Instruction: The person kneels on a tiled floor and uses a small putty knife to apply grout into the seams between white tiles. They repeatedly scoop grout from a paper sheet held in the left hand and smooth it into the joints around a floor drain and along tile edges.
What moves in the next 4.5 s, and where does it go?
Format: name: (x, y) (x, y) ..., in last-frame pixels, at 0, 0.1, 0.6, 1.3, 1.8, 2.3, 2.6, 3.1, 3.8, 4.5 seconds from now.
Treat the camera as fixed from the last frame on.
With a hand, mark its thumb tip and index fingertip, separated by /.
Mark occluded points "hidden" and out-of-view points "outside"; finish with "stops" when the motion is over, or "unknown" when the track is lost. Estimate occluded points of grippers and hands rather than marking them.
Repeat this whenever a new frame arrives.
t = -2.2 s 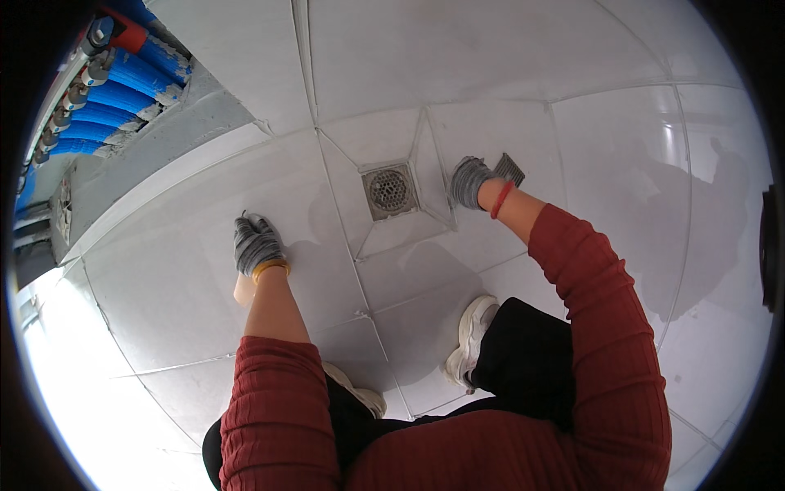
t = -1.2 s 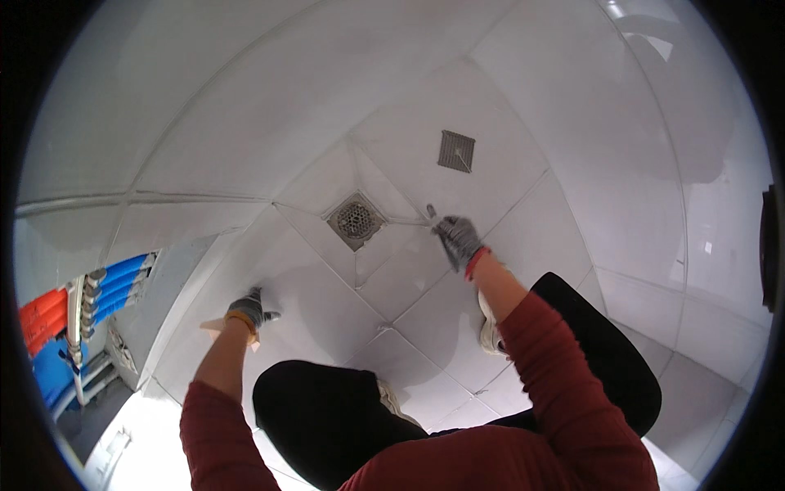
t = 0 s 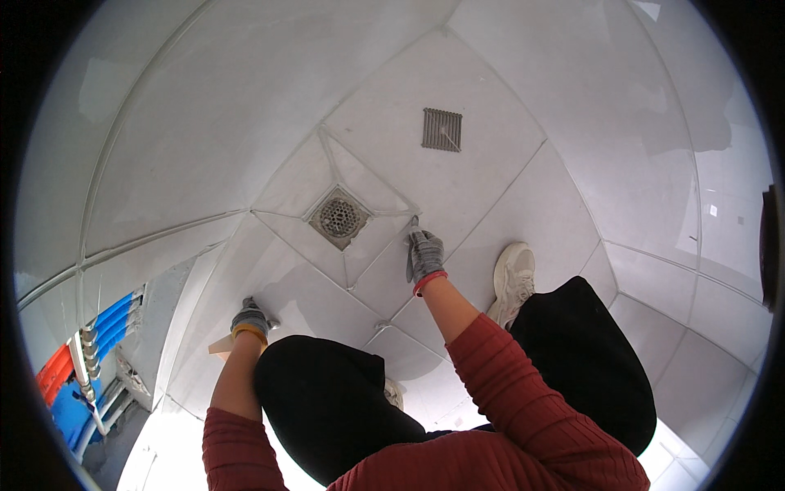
small metal putty knife: (412, 243) (413, 242) (411, 242) (412, 245) (409, 246) (399, 258) (394, 263) (384, 274) (361, 303) (347, 311)
right hand: (413, 228)/(405, 237) (414, 226)/(406, 235) (414, 227)/(406, 237) (413, 232)/(406, 239) (412, 225)/(406, 233) (400, 241)/(393, 246) (395, 246)/(390, 252) (384, 260)/(380, 263) (362, 283)/(356, 288) (353, 291)/(344, 301)

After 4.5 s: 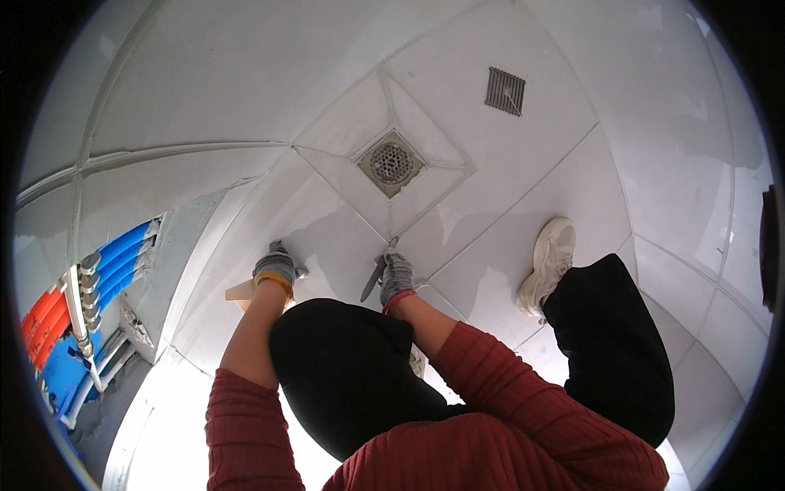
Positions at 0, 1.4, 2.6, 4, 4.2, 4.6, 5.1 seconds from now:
small metal putty knife: (380, 266) (373, 269) (369, 256) (312, 318) (316, 320) (353, 272) (338, 301)
pale paper sheet: (249, 293) (248, 293) (263, 305) (282, 321) (288, 312) (314, 301) (314, 305)
left hand: (304, 277)/(275, 240) (303, 275)/(276, 243) (303, 275)/(276, 248) (294, 353)/(302, 299) (297, 345)/(305, 296) (301, 330)/(311, 295) (291, 318)/(318, 293)
right hand: (389, 246)/(378, 255) (380, 252)/(370, 262) (353, 260)/(364, 263) (309, 326)/(320, 313) (308, 326)/(321, 321) (340, 276)/(349, 273) (330, 311)/(345, 299)

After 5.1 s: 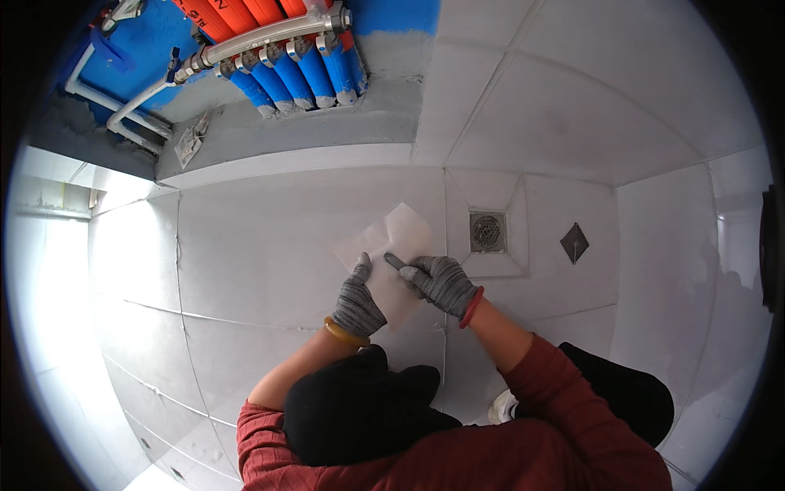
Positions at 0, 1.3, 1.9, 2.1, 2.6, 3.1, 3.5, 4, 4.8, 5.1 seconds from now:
small metal putty knife: (410, 273) (473, 276) (476, 258) (478, 259) (480, 259) (479, 260) (478, 262) (468, 267) (457, 270) (453, 271)
pale paper sheet: (390, 260) (365, 249) (366, 258) stops
left hand: (363, 253)/(402, 255) (331, 246)/(359, 240) (333, 251)/(361, 249) stops
right hand: (404, 271)/(410, 279) (478, 258)/(471, 260) (490, 249)/(481, 252) (487, 249)/(480, 252) (493, 252)/(480, 257) (474, 254)/(469, 266) (467, 261)/(469, 270) (462, 259)/(461, 263) (456, 260)/(454, 265) (465, 255)/(456, 260)

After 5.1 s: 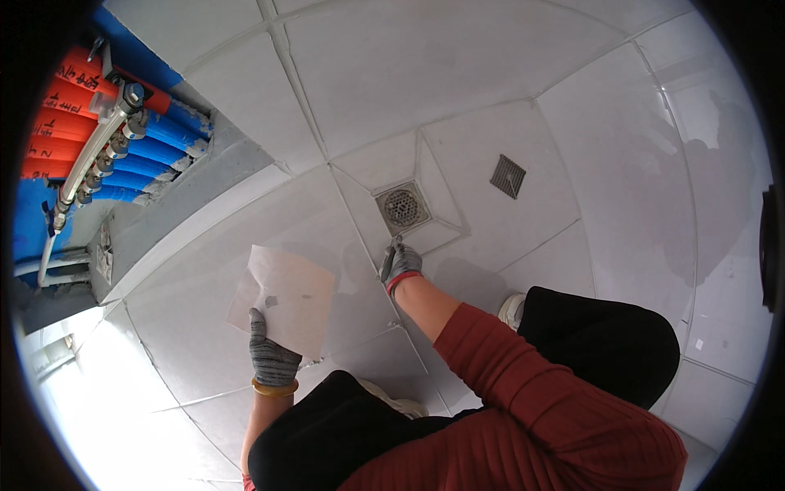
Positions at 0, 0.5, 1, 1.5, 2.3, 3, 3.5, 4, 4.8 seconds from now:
small metal putty knife: (391, 257) (400, 255) (400, 254) (404, 252) (395, 255) (390, 258) (387, 261) (390, 268) (392, 283)
right hand: (397, 235)/(389, 245) (404, 237)/(392, 249) (389, 241)/(392, 248) (399, 240)/(397, 245) (398, 236)/(390, 245) (392, 243)/(382, 249) (391, 243)/(380, 254) (390, 247)/(385, 259) (387, 261)/(385, 273)

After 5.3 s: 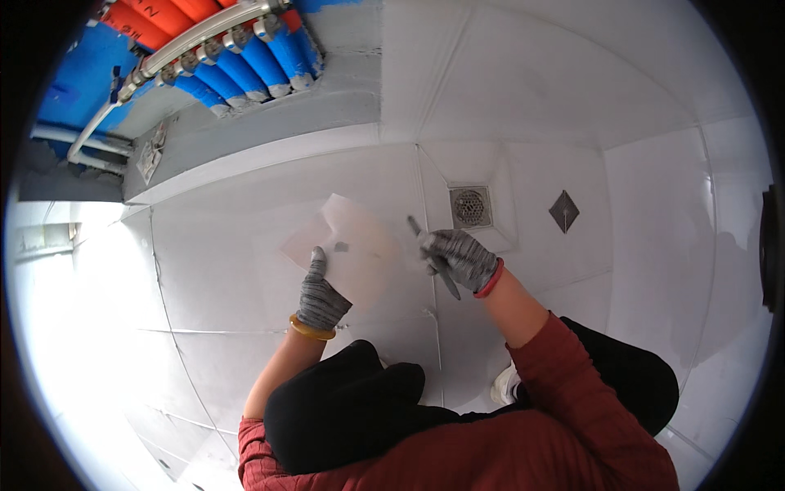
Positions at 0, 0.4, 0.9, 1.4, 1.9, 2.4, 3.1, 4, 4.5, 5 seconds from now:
small metal putty knife: (432, 253) (387, 278) (432, 267) (427, 260) (458, 252) (451, 256) (449, 257) (463, 235) (501, 204) (410, 256)
pale paper sheet: (343, 249) (358, 257) (342, 241) (338, 247) (325, 251) (326, 252) (328, 251) (328, 250) (333, 251) (353, 253)
left hand: (315, 248)/(346, 243) (328, 257)/(360, 247) (306, 251)/(334, 238) (303, 246)/(335, 234) (294, 248)/(325, 237) (297, 249)/(325, 238) (299, 248)/(326, 237) (299, 249)/(328, 238) (307, 250)/(337, 238) (325, 253)/(359, 238)
right hand: (426, 239)/(423, 253) (381, 280)/(389, 287) (426, 271)/(442, 266) (435, 265)/(436, 254) (456, 255)/(457, 245) (448, 256)/(450, 249) (445, 256)/(450, 250) (460, 233)/(464, 231) (473, 200)/(487, 199) (409, 257)/(425, 271)

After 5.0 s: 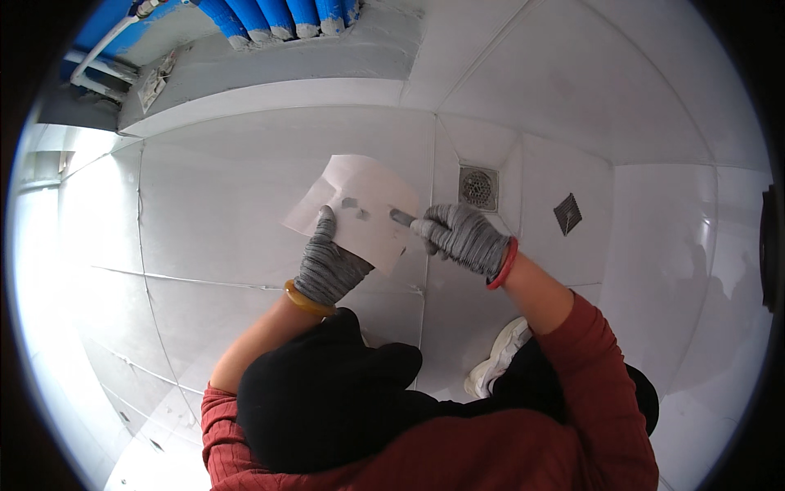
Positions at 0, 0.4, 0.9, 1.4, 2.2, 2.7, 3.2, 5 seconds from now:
small metal putty knife: (417, 225) (426, 243) (482, 217) (477, 217) (508, 212) (444, 211) (457, 241) (412, 250)
pale paper sheet: (355, 211) (368, 217) (337, 209) (338, 210) (340, 210) (346, 208) (347, 203) (361, 210)
left hand: (325, 206)/(364, 197) (328, 213)/(360, 207) (307, 209)/(339, 200) (308, 209)/(343, 201) (309, 208)/(341, 200) (320, 208)/(359, 198) (311, 208)/(344, 197) (319, 212)/(358, 204)
right hand: (416, 225)/(429, 243) (427, 242)/(439, 246) (467, 213)/(491, 216) (461, 212)/(483, 210) (506, 209)/(509, 210) (438, 212)/(456, 216) (448, 242)/(464, 240) (410, 250)/(424, 258)

